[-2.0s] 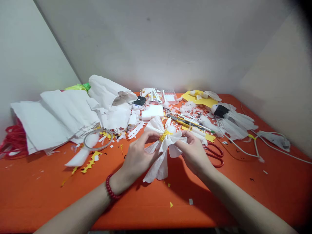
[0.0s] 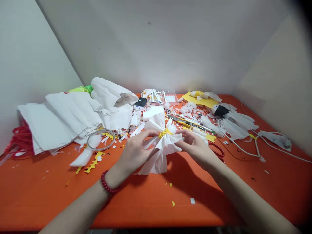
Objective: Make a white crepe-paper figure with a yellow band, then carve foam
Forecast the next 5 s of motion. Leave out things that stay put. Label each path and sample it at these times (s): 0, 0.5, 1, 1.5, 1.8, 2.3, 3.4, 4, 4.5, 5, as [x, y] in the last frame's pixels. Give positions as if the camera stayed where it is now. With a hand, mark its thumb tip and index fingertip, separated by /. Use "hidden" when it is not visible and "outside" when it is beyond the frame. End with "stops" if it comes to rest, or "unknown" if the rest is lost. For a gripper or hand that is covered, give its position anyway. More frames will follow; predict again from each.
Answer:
white crepe-paper figure with yellow band: [162, 141] [158, 142] [160, 150] [159, 152] [147, 138] [146, 139] [142, 132] [147, 138] [151, 146] [153, 149]
red-handled scissors: [216, 150] [216, 150] [216, 150] [216, 150] [216, 150] [216, 150] [218, 151] [232, 158] [192, 144] [184, 146]
left hand: [162, 144]/[159, 137] [155, 144]/[157, 137] [160, 147]/[162, 140] [161, 150]/[164, 145] [149, 139]/[150, 135] [150, 137]/[149, 134] [144, 132]/[140, 127] [149, 137]/[146, 130] [149, 146]/[150, 136] [151, 149]/[153, 140]

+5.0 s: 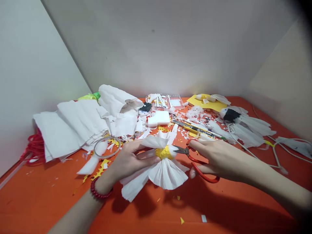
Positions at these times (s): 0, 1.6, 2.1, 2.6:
white crepe-paper figure with yellow band: [160, 159] [164, 163] stops
red-handled scissors: [194, 159] [200, 169] stops
left hand: [158, 158]/[160, 148] [162, 164]/[163, 153] [165, 163]/[168, 154] [165, 164]/[167, 155]
right hand: [193, 164]/[197, 156] [195, 169]/[205, 163] [193, 168]/[203, 158] [190, 165]/[208, 163]

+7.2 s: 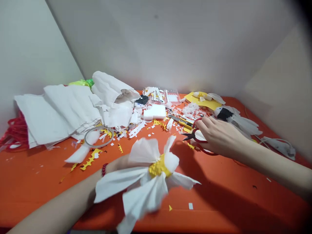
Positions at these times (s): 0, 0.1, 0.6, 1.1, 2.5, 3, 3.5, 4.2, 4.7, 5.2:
white crepe-paper figure with yellow band: [152, 173] [152, 166] [149, 147] [147, 142] [157, 156] [157, 157] [160, 158] [158, 155] [160, 156] [161, 158]
red-handled scissors: [197, 137] [199, 140] [190, 149] [188, 148] [185, 163] [186, 164] [188, 165] [196, 159] [192, 166] [191, 165]
left hand: [154, 161]/[154, 164] [154, 158]/[155, 158] [151, 146]/[151, 146] [148, 141]/[147, 141] [155, 155]/[159, 147] [155, 156]/[158, 150] [157, 157]/[161, 150] [157, 154]/[159, 148] [158, 156]/[160, 149] [158, 156]/[161, 150]
right hand: [196, 140]/[201, 131] [200, 143]/[201, 134] [192, 157]/[197, 149] [195, 152]/[194, 149] [178, 179]/[187, 164] [177, 178]/[187, 164] [176, 181]/[189, 164] [184, 166]/[197, 164] [180, 180]/[195, 168] [178, 176]/[197, 168]

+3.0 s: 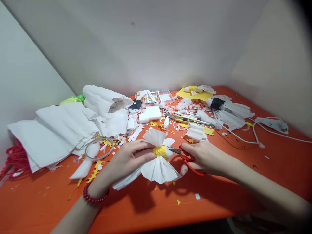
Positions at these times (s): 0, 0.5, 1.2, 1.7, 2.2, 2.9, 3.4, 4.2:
red-handled scissors: [186, 158] [188, 159] [194, 152] [191, 158] [191, 158] stops
right hand: [179, 173]/[188, 157] [178, 176]/[189, 158] [183, 160]/[196, 156] [181, 174]/[195, 160] [179, 171]/[197, 160] [180, 166]/[198, 158] [179, 171]/[195, 158] [180, 169]/[196, 157]

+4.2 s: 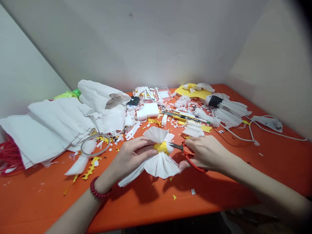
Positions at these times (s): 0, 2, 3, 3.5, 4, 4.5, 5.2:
white crepe-paper figure with yellow band: [158, 153] hidden hidden [146, 133] [144, 129] [144, 133] [149, 140]
red-handled scissors: [188, 153] [175, 144] [197, 127] [187, 137] [177, 135] stops
white marker with green tip: [198, 120] [198, 120] [198, 120] [198, 120] [198, 120] [195, 119] [210, 108]
right hand: [176, 166]/[193, 154] [175, 154]/[187, 137] [189, 132]/[207, 129] [183, 145]/[188, 138] [181, 137]/[183, 137] [198, 119]/[202, 122] [189, 117]/[189, 120]

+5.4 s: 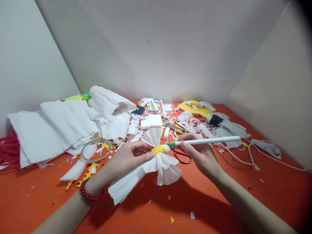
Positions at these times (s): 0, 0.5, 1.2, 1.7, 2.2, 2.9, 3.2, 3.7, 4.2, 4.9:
white crepe-paper figure with yellow band: [156, 155] [156, 160] [158, 161] [149, 151] [149, 150] [150, 149] [154, 154] [158, 162] stops
white marker with green tip: [206, 141] [212, 150] [214, 152] [200, 136] hidden hidden hidden hidden hidden hidden
white marker with blue tip: hidden hidden hidden hidden hidden [195, 113] [220, 131] [214, 155] [213, 157] [214, 158]
left hand: [155, 154]/[156, 153] [157, 159]/[159, 156] [157, 160]/[159, 159] [148, 149]/[148, 148] [149, 148]/[148, 147] [149, 148]/[149, 147] [153, 153]/[154, 152] [156, 159]/[159, 157] stops
right hand: [183, 142]/[179, 144] [183, 151]/[182, 155] [182, 155]/[181, 158] [193, 142]/[204, 151] [195, 128]/[198, 126] [194, 115]/[198, 121] [200, 131]/[201, 132] [181, 156]/[183, 158] [180, 157]/[181, 160] [180, 158]/[182, 160]

